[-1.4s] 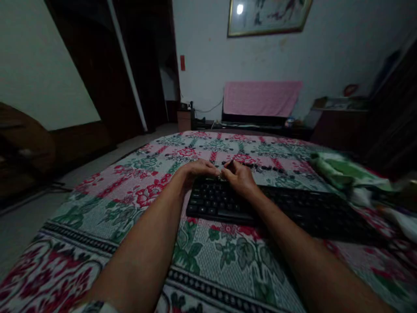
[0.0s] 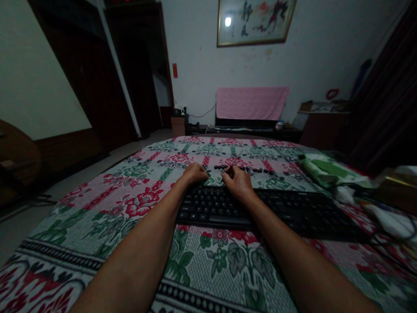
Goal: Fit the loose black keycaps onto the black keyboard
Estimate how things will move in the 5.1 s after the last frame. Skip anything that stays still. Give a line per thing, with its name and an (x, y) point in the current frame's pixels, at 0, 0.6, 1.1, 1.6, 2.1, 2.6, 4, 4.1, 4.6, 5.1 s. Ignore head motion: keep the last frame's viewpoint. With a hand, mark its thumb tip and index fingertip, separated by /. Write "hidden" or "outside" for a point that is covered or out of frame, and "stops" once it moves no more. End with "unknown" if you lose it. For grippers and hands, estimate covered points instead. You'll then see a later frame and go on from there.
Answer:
black-handled wire keycap puller: (229, 170) (227, 170) (227, 171) (227, 172) (217, 170) (206, 173) (216, 171) (218, 169) (231, 169) (230, 170)
black keycap: (208, 177) (211, 168) stops
black keycap: hidden hidden hidden hidden hidden hidden hidden (204, 183) (205, 173) (207, 167)
left hand: (207, 177)/(206, 178) (212, 168)/(208, 169) (213, 170)/(208, 169) (204, 181)/(205, 181) (203, 183)/(204, 183) (204, 182)/(201, 183) (205, 185)/(205, 184) (205, 185)/(204, 185) (204, 174)/(203, 175) (208, 167)/(205, 167)
right hand: (224, 174)/(224, 172) (223, 175)/(223, 174) (223, 175)/(223, 173) (221, 176)/(222, 174) (210, 174)/(211, 172) (201, 179)/(202, 177) (210, 175)/(211, 173) (212, 173)/(213, 171) (224, 173)/(225, 172) (223, 173)/(224, 173)

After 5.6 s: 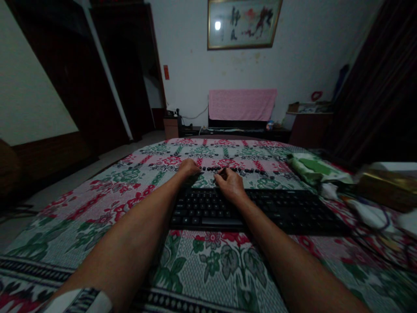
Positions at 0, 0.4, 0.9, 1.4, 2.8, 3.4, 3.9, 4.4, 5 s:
black-handled wire keycap puller: (222, 172) (221, 172) (210, 171) (191, 176) (193, 172) (195, 173) (209, 171) stops
black keycap: hidden hidden hidden hidden hidden hidden (185, 182) (193, 169) (197, 168)
left hand: (201, 172)/(199, 171) (188, 180)/(189, 180) (184, 187)/(186, 181) (184, 187)/(186, 181) (183, 189)/(187, 184) (184, 189)/(186, 185) (187, 183)/(187, 180) (193, 172)/(194, 169) (197, 169)/(196, 168)
right hand: (216, 175)/(217, 174) (216, 176)/(216, 175) (202, 174)/(203, 173) (185, 180)/(187, 177) (187, 176)/(188, 175) (189, 176)/(189, 174) (204, 173)/(205, 172) stops

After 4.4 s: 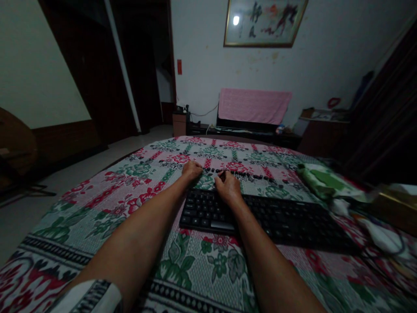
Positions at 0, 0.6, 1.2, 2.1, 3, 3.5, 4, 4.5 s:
black-handled wire keycap puller: (222, 175) (221, 176) (220, 176) (203, 180) (201, 180) (203, 179) (204, 177) (196, 174)
left hand: (202, 172)/(203, 170) (206, 170)/(204, 169) (202, 172)/(201, 168) (191, 190)/(194, 186) (192, 190)/(194, 187) (192, 190)/(194, 187) (194, 187)/(196, 185) (198, 180)/(197, 183)
right hand: (217, 177)/(217, 176) (216, 178)/(217, 176) (216, 178)/(216, 176) (196, 187)/(196, 182) (195, 186)/(194, 182) (197, 185)/(197, 181) (201, 183)/(195, 181) (198, 186)/(193, 187)

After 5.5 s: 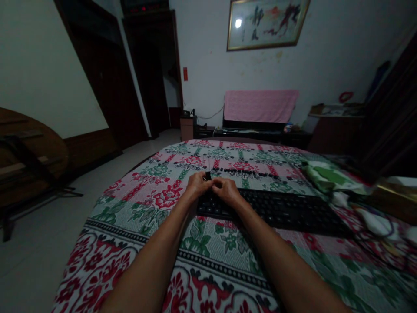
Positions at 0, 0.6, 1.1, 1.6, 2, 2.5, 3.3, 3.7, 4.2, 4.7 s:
black-handled wire keycap puller: (208, 176) (209, 175) (205, 173) (199, 173) (199, 172) (197, 172) (196, 173) (196, 173) (197, 173) (200, 175)
left hand: (212, 181)/(211, 180) (213, 182)/(213, 180) (209, 180)/(209, 178) (203, 180)/(202, 177) stops
right hand: (213, 186)/(209, 184) (215, 186)/(212, 183) (215, 188)/(215, 178) (235, 225)/(231, 188) (231, 221)/(227, 189) (228, 220)/(225, 189) stops

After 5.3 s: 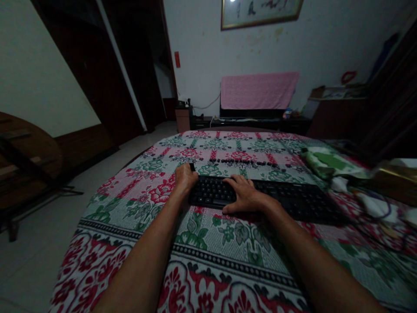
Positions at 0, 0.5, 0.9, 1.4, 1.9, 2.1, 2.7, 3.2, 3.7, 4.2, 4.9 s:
black-handled wire keycap puller: (192, 167) (195, 167) (189, 166) (196, 165) (201, 164) (204, 164) (206, 163) (207, 163) (204, 164) (199, 164) (188, 163)
left hand: (193, 172)/(192, 170) (196, 172)/(195, 170) (193, 173)/(192, 172) (200, 170)/(198, 169) (206, 171)/(205, 169) (210, 169)/(208, 168) (214, 165)/(211, 162) (216, 163)/(212, 162) (214, 163)/(210, 162) (210, 162)/(205, 161) (196, 161)/(193, 162)
right hand: (225, 213)/(223, 181) (225, 213)/(223, 181) (225, 213)/(223, 181) (213, 182)/(213, 171) (210, 180)/(208, 177) (212, 178)/(211, 176) (214, 171)/(214, 170) (217, 169)/(219, 167) (216, 169)/(218, 166) (218, 171)/(216, 167) (213, 164)/(211, 164)

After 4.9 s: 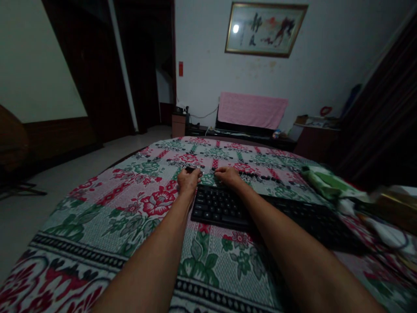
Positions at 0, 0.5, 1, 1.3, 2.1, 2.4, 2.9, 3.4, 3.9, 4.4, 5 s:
black-handled wire keycap puller: (190, 170) (190, 170) (190, 170) (191, 170) (191, 169) (191, 170) (193, 163) (197, 167) (203, 169) (192, 165) (210, 166)
black keyboard: (272, 218) (272, 218) (272, 218) (272, 218) (273, 217) (274, 216) (267, 211) stops
left hand: (200, 169)/(196, 169) (200, 169)/(197, 169) (199, 169)/(197, 169) (200, 170)/(197, 169) (201, 170)/(198, 170) (202, 170)/(198, 170) (200, 173)/(198, 172) (199, 177)/(200, 176) (203, 177)/(203, 173) (198, 175)/(197, 173) (218, 176)/(217, 175)
right hand: (216, 174)/(214, 173) (216, 173)/(213, 171) (215, 173)/(210, 170) (213, 172)/(210, 169) (236, 233)/(222, 189) (235, 237)/(221, 189) (224, 221)/(216, 182) (221, 219)/(215, 184) (223, 217)/(216, 184) (223, 218)/(217, 184) (223, 185)/(220, 185)

